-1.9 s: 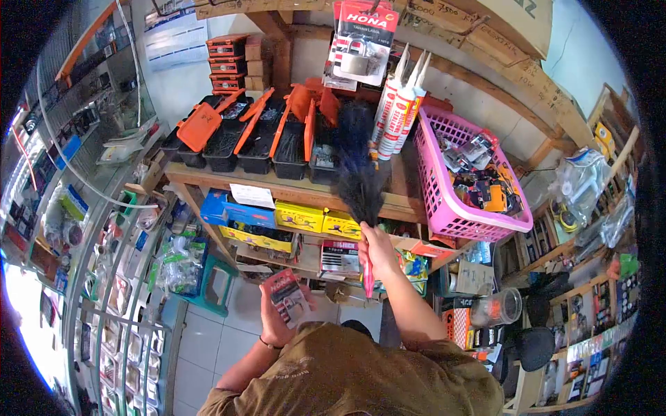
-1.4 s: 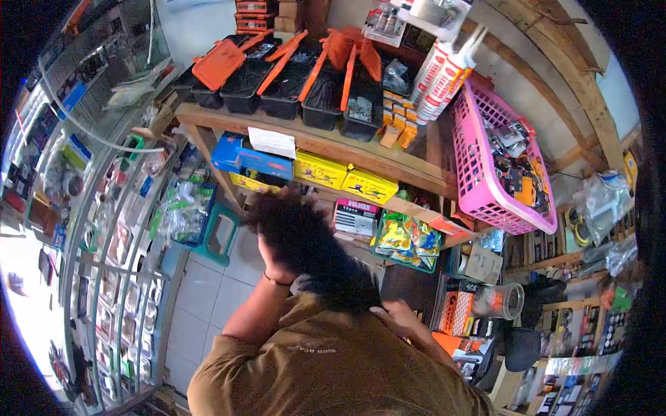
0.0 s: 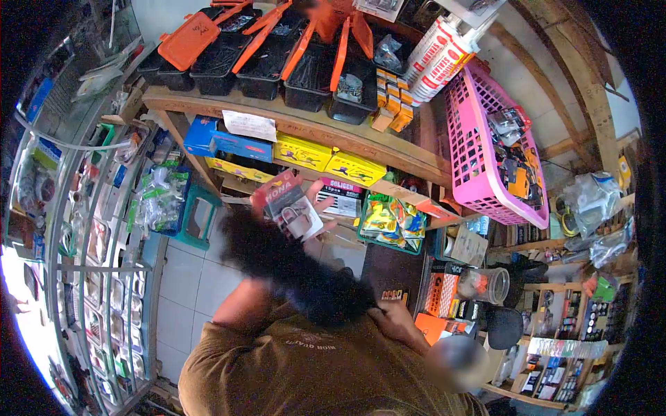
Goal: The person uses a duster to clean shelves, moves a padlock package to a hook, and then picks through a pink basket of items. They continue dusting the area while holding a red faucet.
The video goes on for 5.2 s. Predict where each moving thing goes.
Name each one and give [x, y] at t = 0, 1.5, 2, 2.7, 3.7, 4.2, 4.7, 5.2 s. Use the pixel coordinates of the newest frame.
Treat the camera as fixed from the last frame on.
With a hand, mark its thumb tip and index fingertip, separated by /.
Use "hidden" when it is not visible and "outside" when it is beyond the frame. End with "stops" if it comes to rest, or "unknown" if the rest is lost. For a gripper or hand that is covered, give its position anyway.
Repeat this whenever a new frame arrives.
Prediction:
black feather duster with pink handle: [310, 279] [320, 270] [322, 263] [380, 227] [338, 244] [351, 247] [349, 270] [366, 256]
red HONA padlock package: [289, 208] [304, 209] [305, 211] [299, 215] [295, 221] [333, 211] [369, 201] [396, 202]
left hand: [253, 193]/[300, 176] [274, 201]/[312, 187] [266, 206]/[309, 187] [262, 199]/[317, 184] [267, 196]/[320, 182] [320, 185]/[356, 173] [348, 186]/[381, 170] [365, 184]/[404, 168]
right hand: [368, 309]/[376, 312] [373, 307]/[378, 310] [371, 313]/[378, 317] [379, 301]/[386, 312] [380, 301]/[381, 302] [394, 300]/[391, 303] [405, 297]/[406, 300] [414, 297]/[414, 296]

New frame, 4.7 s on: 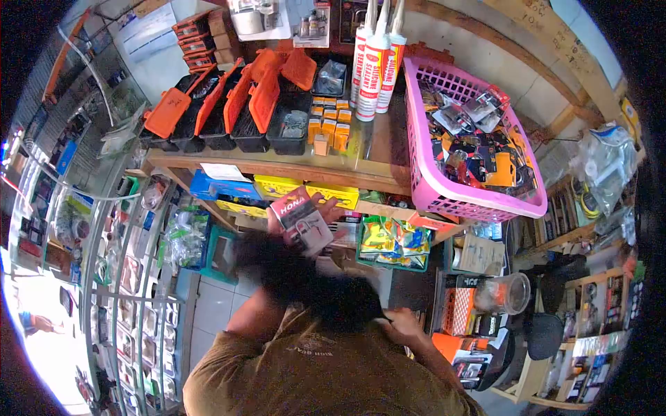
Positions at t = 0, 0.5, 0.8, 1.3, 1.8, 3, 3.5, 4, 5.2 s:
black feather duster with pink handle: [317, 289] [331, 275] [351, 249] [374, 247] [372, 244] [356, 246] [349, 255] [361, 251] [364, 246]
red HONA padlock package: [302, 222] [312, 218] [301, 223] [318, 219] [314, 222] [305, 219] [308, 230] [313, 222] [307, 217]
left hand: [281, 211]/[307, 192] [277, 207]/[315, 186] [281, 199]/[328, 190] [292, 201]/[328, 187] [287, 200]/[331, 186] [287, 198]/[327, 182] [291, 197]/[330, 186] [292, 197]/[330, 182] [280, 192]/[320, 177]

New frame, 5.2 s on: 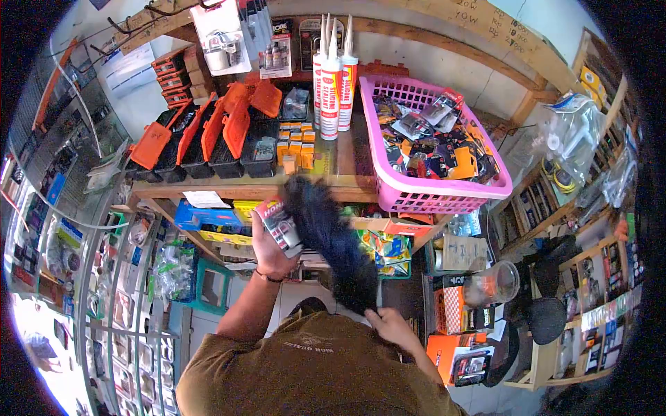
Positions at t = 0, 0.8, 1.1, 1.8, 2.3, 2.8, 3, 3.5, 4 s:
black feather duster with pink handle: [339, 253] [311, 288] [319, 274] [304, 300] [295, 288] [292, 287] [292, 284] [310, 267] [296, 266]
red HONA padlock package: [280, 227] [288, 226] [286, 228] [283, 233] [272, 228] [258, 226] [245, 215] [228, 243] [217, 256]
left hand: [254, 206]/[288, 190] [261, 214]/[293, 198] [263, 212]/[299, 200] [255, 224]/[293, 210] [248, 216]/[283, 205] [229, 223]/[257, 207] [227, 221]/[256, 204] [201, 236]/[231, 213] [191, 246]/[215, 223]
right hand: [367, 314]/[372, 322] [362, 323]/[370, 328] [367, 319]/[374, 324] [363, 329]/[367, 332] [350, 330]/[360, 338] [343, 325]/[359, 337] [335, 324]/[356, 335] [339, 320]/[353, 331] [329, 324]/[346, 333]

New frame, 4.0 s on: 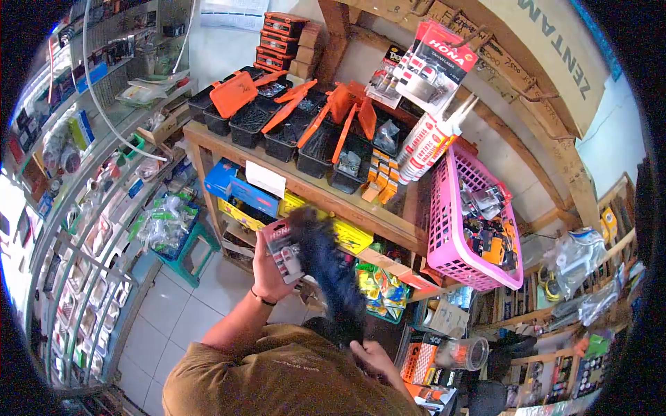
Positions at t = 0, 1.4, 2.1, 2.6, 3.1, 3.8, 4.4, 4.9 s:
black feather duster with pink handle: [335, 283] [309, 311] [345, 296] [356, 296] [365, 294] [316, 319] [337, 297] [322, 313]
red HONA padlock package: [284, 251] [302, 250] [302, 262] [313, 261] [321, 263] [317, 258] [299, 260] [313, 255]
left hand: [259, 228]/[295, 216] [271, 242]/[300, 230] [283, 239]/[320, 231] [292, 236]/[328, 232] [299, 241]/[335, 239] [293, 243]/[329, 238] [289, 238]/[324, 236] [284, 236]/[329, 235]
right hand: [350, 346]/[358, 358] [348, 359]/[353, 366] [353, 361]/[361, 372] [358, 361]/[366, 371] [363, 357]/[367, 372] [362, 356]/[368, 370] [358, 354]/[364, 367] [357, 355]/[365, 365]

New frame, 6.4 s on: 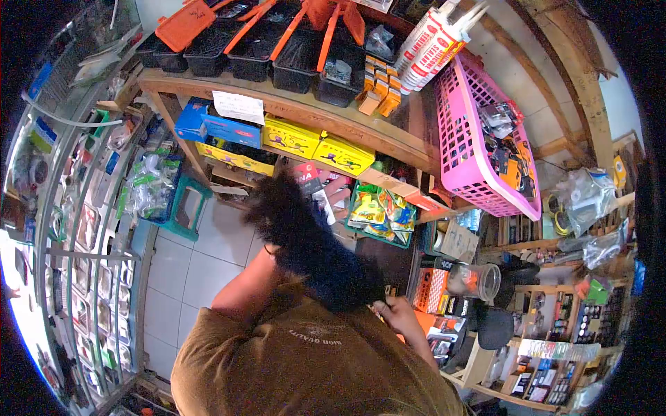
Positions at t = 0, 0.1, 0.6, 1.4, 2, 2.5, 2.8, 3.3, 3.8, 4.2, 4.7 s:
black feather duster with pink handle: [321, 255] [342, 234] [370, 222] [367, 228] [332, 263] [332, 252] [342, 239] [337, 247] [354, 236] [351, 250] [381, 233]
red HONA padlock package: [311, 191] [291, 209] [308, 201] [312, 205] [323, 196] [311, 204] [305, 208] hidden hidden hidden [367, 208]
left hand: [290, 177]/[329, 169] [279, 179]/[320, 167] [275, 180]/[307, 165] [276, 183]/[322, 174] [288, 183]/[329, 172] [278, 182]/[322, 172] [290, 181]/[329, 173] [301, 180]/[333, 175] [327, 171]/[355, 164] [330, 178]/[366, 170] [366, 187]/[386, 174]
right hand: [371, 303]/[383, 313] [370, 301]/[383, 311] [377, 299]/[384, 312] [377, 306]/[387, 320] [379, 310]/[382, 323] [372, 305]/[373, 319] [368, 311]/[367, 319] [381, 309]/[379, 318] [396, 297]/[394, 307] [396, 300]/[397, 309] [404, 299]/[402, 303]

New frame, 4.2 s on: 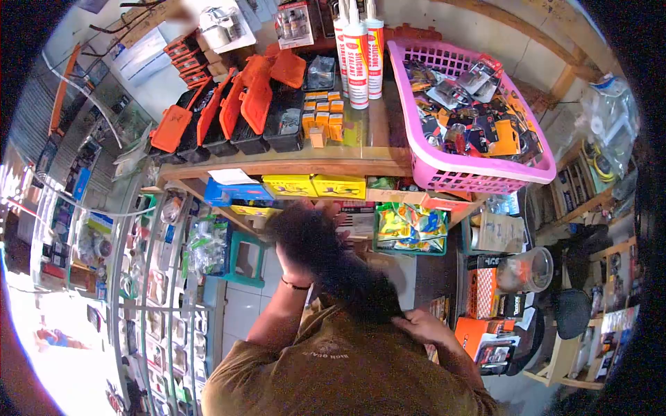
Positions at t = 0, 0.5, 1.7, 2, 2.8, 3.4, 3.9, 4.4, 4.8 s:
black feather duster with pink handle: [343, 272] [367, 252] [382, 260] [384, 261] [369, 260] [382, 247] [385, 250] [372, 255] [393, 245]
red HONA padlock package: hidden [310, 235] hidden hidden hidden [329, 229] [328, 233] [323, 236] [323, 224]
left hand: [279, 218]/[315, 201] [298, 219]/[327, 200] [372, 209]/[374, 190] [340, 200]/[374, 188] [320, 206]/[352, 198] [304, 211]/[329, 196] [302, 215]/[339, 202] [329, 223]/[336, 211] [295, 207]/[325, 189]
right hand: [396, 315]/[405, 323] [402, 313]/[409, 317] [419, 314]/[427, 326] [421, 314]/[422, 323] [414, 312]/[422, 322] [408, 314]/[422, 325] [412, 315]/[423, 326] [411, 311]/[418, 326] [425, 311]/[428, 327]

